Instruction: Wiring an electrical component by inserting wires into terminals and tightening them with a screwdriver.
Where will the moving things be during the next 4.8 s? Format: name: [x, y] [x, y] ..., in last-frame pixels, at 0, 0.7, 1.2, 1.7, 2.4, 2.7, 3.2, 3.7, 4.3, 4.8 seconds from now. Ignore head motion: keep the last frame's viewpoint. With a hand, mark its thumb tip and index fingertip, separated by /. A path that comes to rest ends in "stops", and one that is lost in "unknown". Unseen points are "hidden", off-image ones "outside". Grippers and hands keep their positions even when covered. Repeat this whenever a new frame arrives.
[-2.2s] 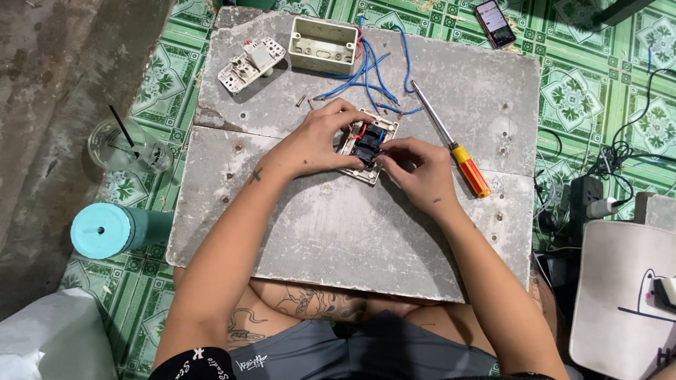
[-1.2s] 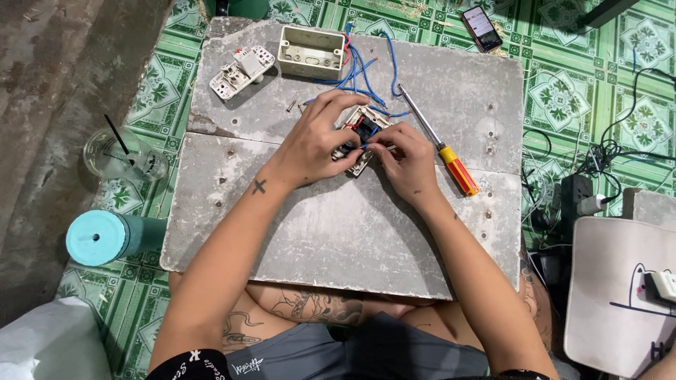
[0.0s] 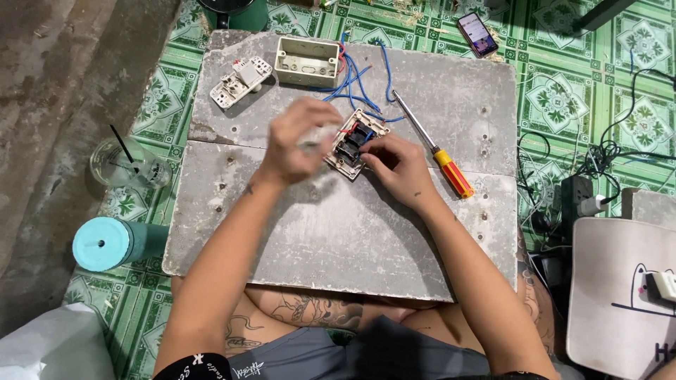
white switch plate with black terminals: [356, 144] [358, 144] [363, 132] [363, 132] [363, 132] [363, 132] [363, 132] [363, 132] [359, 136] [354, 138]
blue wire piece: [346, 96] [346, 94] [350, 95] [424, 137] [424, 136] [429, 133] [426, 145] [423, 133] [406, 160] [404, 156]
left hand: [337, 131]/[343, 122] [312, 104]/[319, 101] [320, 101]/[322, 95] [378, 148]/[379, 135] [371, 140]/[378, 140] [373, 146]/[379, 147] [368, 144]/[372, 147] [366, 145]/[370, 148] [350, 164]/[353, 157] [354, 161]/[354, 157]
right hand: [364, 155]/[362, 149] [365, 159]/[360, 148] [372, 148]/[372, 131] [398, 140]/[394, 134] [404, 135]/[400, 136] [405, 133]/[404, 138] [389, 139]/[396, 139] [393, 137]/[400, 135] [372, 154]/[373, 152] [368, 151]/[369, 155]

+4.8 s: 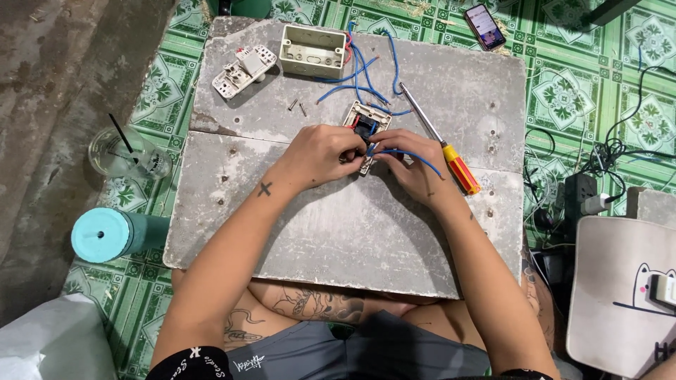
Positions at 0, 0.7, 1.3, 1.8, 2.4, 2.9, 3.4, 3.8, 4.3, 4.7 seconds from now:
left hand: [357, 158]/[357, 154] [350, 161]/[354, 156] [357, 152]/[355, 153] [355, 143]/[356, 150] [349, 156]/[351, 162] [353, 155]/[354, 163] [353, 156]/[351, 157] [355, 144]/[351, 150] [359, 151]/[353, 152] [358, 143]/[354, 151]

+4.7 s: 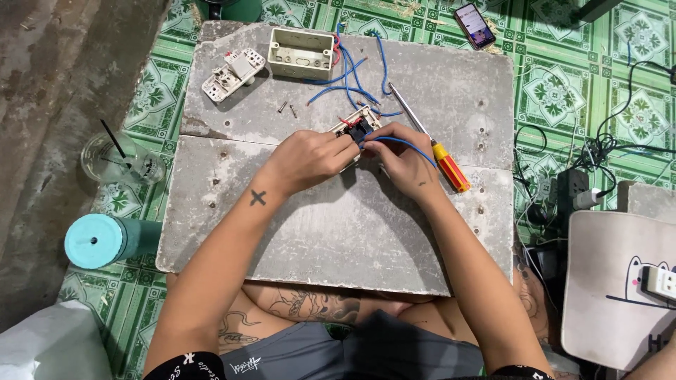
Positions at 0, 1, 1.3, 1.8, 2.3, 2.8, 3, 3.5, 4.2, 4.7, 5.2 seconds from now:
white switch plate with black terminals: [358, 134] [356, 135] [349, 139] [356, 134] [361, 127] [366, 125] [369, 124] [361, 124] stops
blue wire piece: [402, 141] [397, 148] [395, 150] [400, 156] [401, 162] [395, 172] [382, 174] [377, 175] [389, 165] [368, 168] [344, 142]
left hand: [347, 143]/[344, 151] [346, 139]/[339, 146] [331, 158]/[313, 143] [348, 170]/[337, 122] [347, 156]/[349, 108] [349, 153]/[358, 110] [349, 156]/[361, 112] [348, 156]/[350, 109] [357, 157]/[344, 112] [361, 157]/[344, 111] [361, 164]/[341, 119]
right hand: [367, 143]/[366, 140] [358, 146]/[355, 141] [357, 142]/[354, 142] [366, 142]/[362, 141] [375, 140]/[371, 142] [386, 142]/[374, 144] [384, 141]/[373, 143] [376, 140]/[369, 143] [375, 135]/[366, 137] stops

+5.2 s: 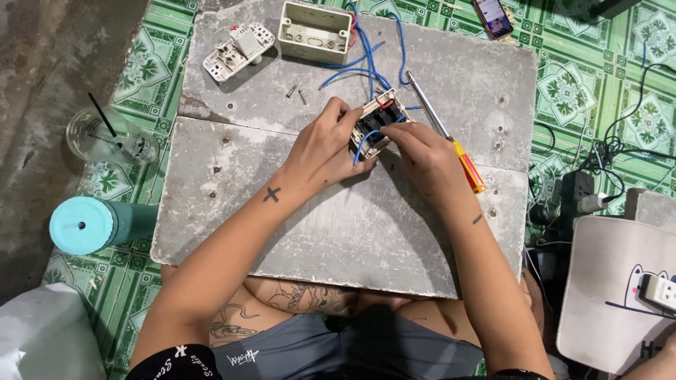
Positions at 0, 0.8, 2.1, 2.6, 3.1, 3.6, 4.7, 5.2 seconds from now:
white switch plate with black terminals: [379, 122] [376, 125] [368, 137] [370, 141] [370, 147] [369, 147] [369, 142] [378, 154]
blue wire piece: [363, 140] [351, 144] [380, 177] [402, 176] [404, 174] [406, 171] [378, 127] [405, 181]
left hand: [376, 163]/[358, 111] [377, 165]/[354, 119] [371, 161]/[382, 115] [377, 169]/[383, 130] [375, 171]/[383, 132] [378, 173]/[383, 131] [376, 168]/[377, 115] [390, 179]/[394, 132]
right hand: [398, 133]/[384, 132] [387, 135]/[376, 133] [390, 131]/[379, 132] [403, 123]/[401, 119] [397, 166]/[401, 166] [417, 153]/[419, 149] [428, 139]/[431, 136] [407, 144]/[408, 142]

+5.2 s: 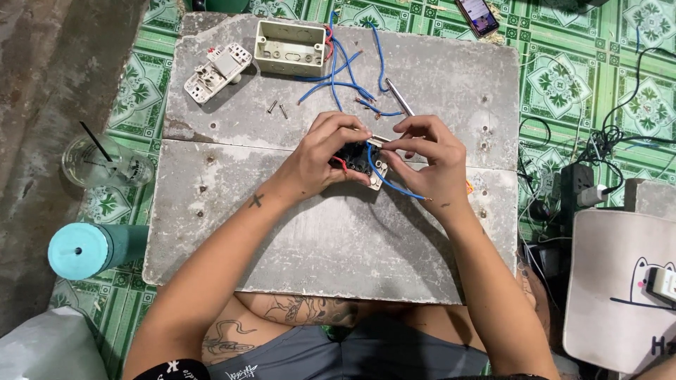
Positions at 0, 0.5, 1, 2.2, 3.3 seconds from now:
white switch plate with black terminals: [357, 158] [359, 158] [359, 159] [346, 141] [345, 150]
blue wire piece: [386, 183] [391, 193] [390, 193] [333, 136] [327, 154]
red and yellow screwdriver: [430, 142] [430, 142] [430, 142] [445, 128] [477, 129]
left hand: [372, 182]/[371, 136] [371, 179]/[376, 137] [371, 179]/[377, 137] [361, 160]/[345, 113] [359, 171]/[346, 124]
right hand: [385, 147]/[385, 144] [380, 153]/[381, 145] [379, 153]/[381, 146] [445, 121]/[441, 113] [489, 115]/[520, 84]

